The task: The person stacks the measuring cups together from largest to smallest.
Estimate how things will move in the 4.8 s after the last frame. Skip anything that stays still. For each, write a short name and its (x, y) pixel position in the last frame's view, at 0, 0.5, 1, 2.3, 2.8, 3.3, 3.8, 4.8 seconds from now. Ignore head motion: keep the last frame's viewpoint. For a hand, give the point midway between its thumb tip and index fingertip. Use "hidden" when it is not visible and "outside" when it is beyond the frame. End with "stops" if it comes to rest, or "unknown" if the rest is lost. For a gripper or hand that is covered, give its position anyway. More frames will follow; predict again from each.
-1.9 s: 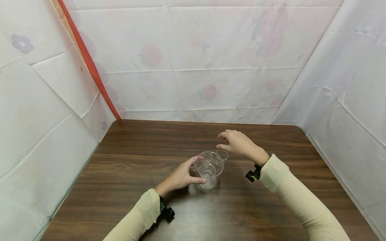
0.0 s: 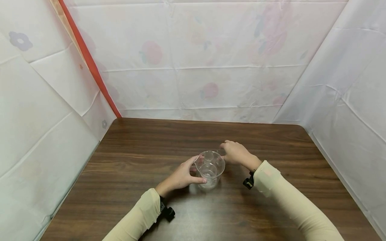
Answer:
small clear measuring cup: (223, 152) (223, 152) (223, 152) (224, 152) (224, 152) (226, 149) (228, 146) (229, 141)
right hand: (214, 154) (213, 155) (213, 155) (214, 155) (215, 155) (218, 151) (219, 146) (221, 140)

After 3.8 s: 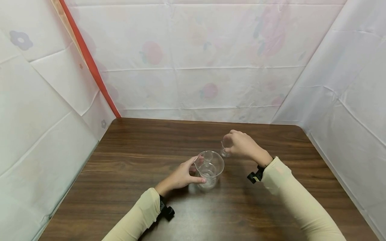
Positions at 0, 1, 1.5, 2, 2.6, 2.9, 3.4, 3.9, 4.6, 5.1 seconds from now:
small clear measuring cup: (227, 145) (228, 141) (227, 141) (225, 141) (222, 143) (220, 145) (215, 150) (212, 155) (209, 161) (207, 165)
right hand: (218, 146) (221, 140) (220, 139) (217, 139) (213, 141) (211, 143) (207, 149) (204, 155) (202, 161) (201, 164)

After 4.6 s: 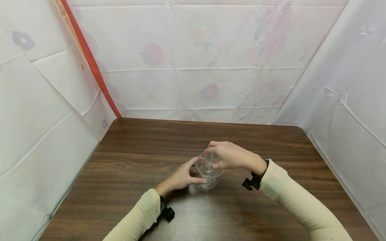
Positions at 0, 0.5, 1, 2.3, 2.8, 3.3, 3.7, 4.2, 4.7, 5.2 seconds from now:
small clear measuring cup: (209, 161) (208, 165) (207, 168) (207, 172) stops
right hand: (203, 161) (202, 164) (199, 168) (196, 171) stops

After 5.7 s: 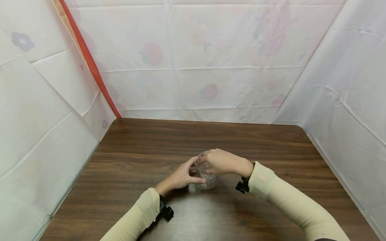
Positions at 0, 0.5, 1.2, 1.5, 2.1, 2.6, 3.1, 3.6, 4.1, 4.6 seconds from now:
right hand: (196, 169) (199, 159) (205, 151) (207, 149) (210, 148) (209, 152) (206, 156) stops

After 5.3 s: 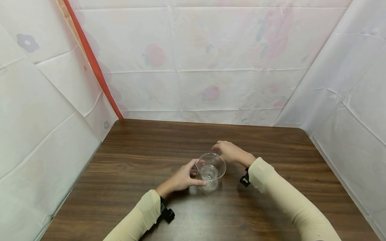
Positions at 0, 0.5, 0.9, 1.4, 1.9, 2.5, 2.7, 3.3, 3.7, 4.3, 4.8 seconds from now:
smallest clear measuring cup: (215, 155) (218, 153) (219, 153) (221, 152) (223, 150) (224, 146) (224, 145) (224, 144) (221, 145) (219, 147) (216, 149)
right hand: (208, 156) (211, 155) (212, 154) (214, 152) (215, 149) (217, 146) (217, 145) (216, 143) (214, 144) (211, 147) (208, 149)

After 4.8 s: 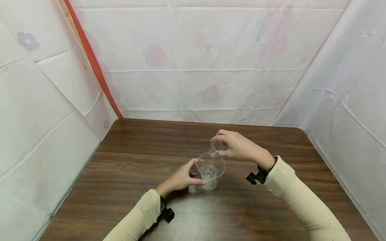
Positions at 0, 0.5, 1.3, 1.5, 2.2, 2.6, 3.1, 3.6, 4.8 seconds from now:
smallest clear measuring cup: (216, 148) (214, 151) (212, 156) (211, 157) (210, 162) (209, 165) (208, 167) (208, 169) (208, 173)
right hand: (208, 148) (207, 151) (205, 156) (204, 157) (202, 162) (201, 164) (201, 166) (200, 170) (199, 173)

